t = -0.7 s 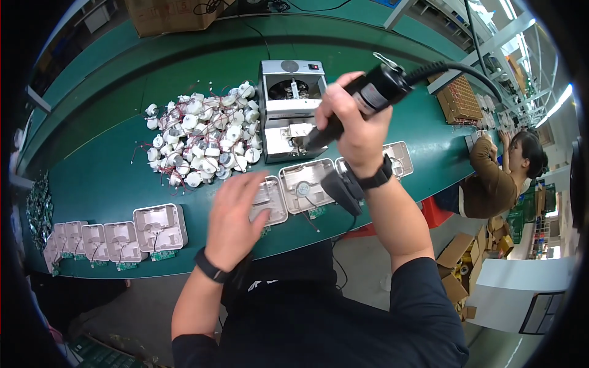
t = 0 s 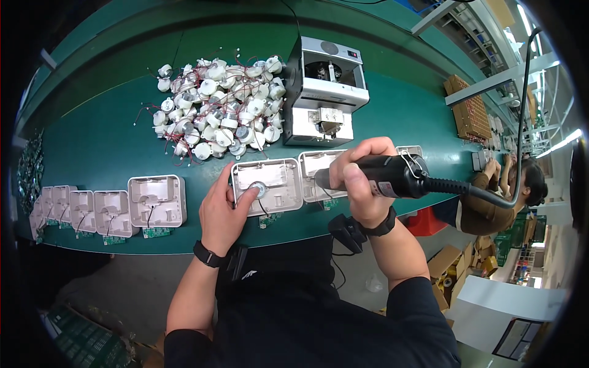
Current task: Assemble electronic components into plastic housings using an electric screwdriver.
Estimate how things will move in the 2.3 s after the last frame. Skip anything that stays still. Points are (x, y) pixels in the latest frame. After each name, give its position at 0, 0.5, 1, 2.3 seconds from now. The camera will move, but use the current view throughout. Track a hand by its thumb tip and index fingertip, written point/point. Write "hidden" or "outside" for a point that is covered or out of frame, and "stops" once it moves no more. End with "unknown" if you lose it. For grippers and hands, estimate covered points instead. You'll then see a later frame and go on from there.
black electric screwdriver: (377, 177) (375, 177) (410, 114) (411, 120)
white plastic housing with motor: (267, 187) (267, 188) (290, 187) (295, 188)
left hand: (255, 193)/(232, 166) (256, 192)/(234, 164) (279, 193)/(256, 166) (291, 198)/(265, 163)
right hand: (342, 167)/(357, 152) (344, 171)/(357, 155) (391, 96)/(395, 90) (405, 98)/(407, 92)

